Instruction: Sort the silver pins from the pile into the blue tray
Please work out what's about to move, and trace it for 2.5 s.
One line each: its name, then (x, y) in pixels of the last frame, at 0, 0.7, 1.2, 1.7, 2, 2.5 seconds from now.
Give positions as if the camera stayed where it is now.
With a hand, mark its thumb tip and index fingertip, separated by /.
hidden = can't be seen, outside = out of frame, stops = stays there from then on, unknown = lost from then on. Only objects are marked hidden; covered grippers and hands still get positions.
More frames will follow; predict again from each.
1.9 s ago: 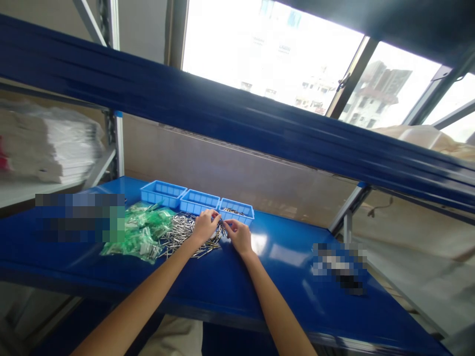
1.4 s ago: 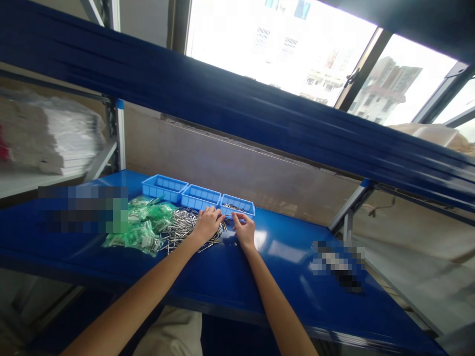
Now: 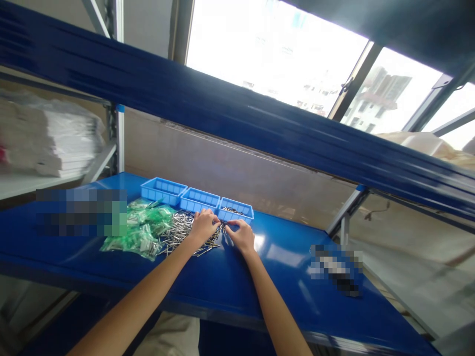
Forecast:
right hand: (227, 226)/(228, 224) (227, 229)/(226, 225) (237, 228)/(234, 223) (236, 228)/(234, 224) (230, 224)/(232, 223) (257, 208)/(249, 213)

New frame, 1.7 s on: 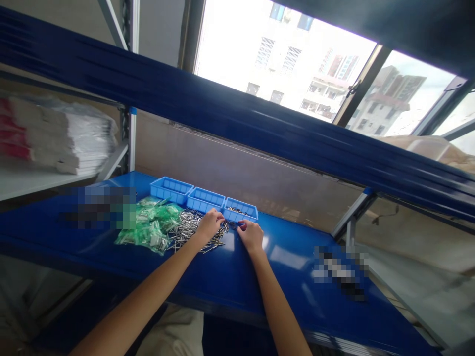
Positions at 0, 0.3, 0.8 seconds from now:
right hand: (240, 228)/(238, 223) (235, 223)/(236, 223) (261, 208)/(254, 213)

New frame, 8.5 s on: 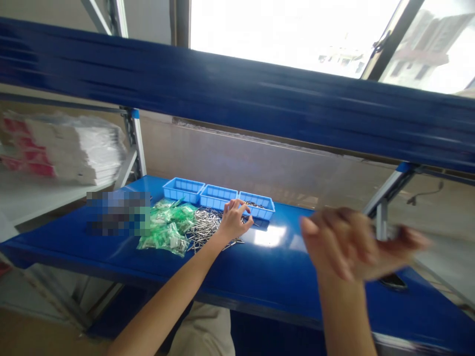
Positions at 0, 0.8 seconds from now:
left hand: (249, 216)/(249, 213) (236, 210)/(235, 212)
right hand: (332, 210)/(306, 241) (249, 215)/(252, 218)

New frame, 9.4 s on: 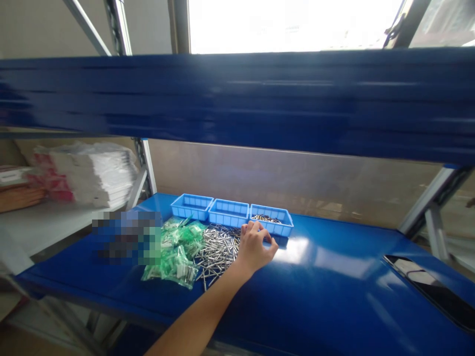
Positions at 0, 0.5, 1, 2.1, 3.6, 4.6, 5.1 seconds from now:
left hand: (273, 239)/(272, 244) (273, 239)/(272, 243) (265, 233)/(265, 237) (250, 236)/(249, 233) (250, 230)/(254, 230) (242, 224)/(247, 223) (240, 219)/(243, 217)

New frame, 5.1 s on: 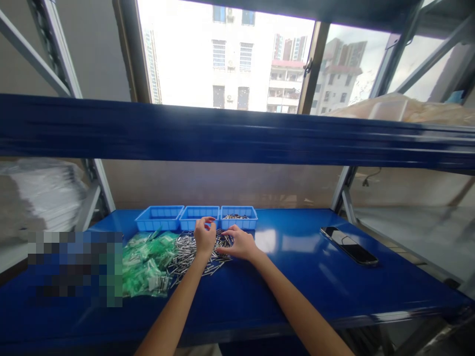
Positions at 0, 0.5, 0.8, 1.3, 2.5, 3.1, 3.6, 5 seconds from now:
silver pin: hidden (224, 237) (225, 221) (224, 219) (235, 221) (235, 220) hidden hidden
silver pin: hidden hidden hidden hidden hidden hidden (232, 235) (228, 225)
left hand: (212, 223)/(215, 220) (213, 222)/(215, 220) (224, 220)/(228, 226) (220, 219)/(224, 231) (223, 224)/(223, 229) (222, 227)/(222, 231) (221, 228)/(222, 230) (228, 229)/(226, 232)
right hand: (218, 250)/(221, 234) (227, 237)/(225, 237) (227, 221)/(225, 221) (228, 219)/(227, 219) (234, 220)/(232, 223) (236, 222)/(235, 221) (232, 237)/(233, 232) (229, 223)/(228, 223)

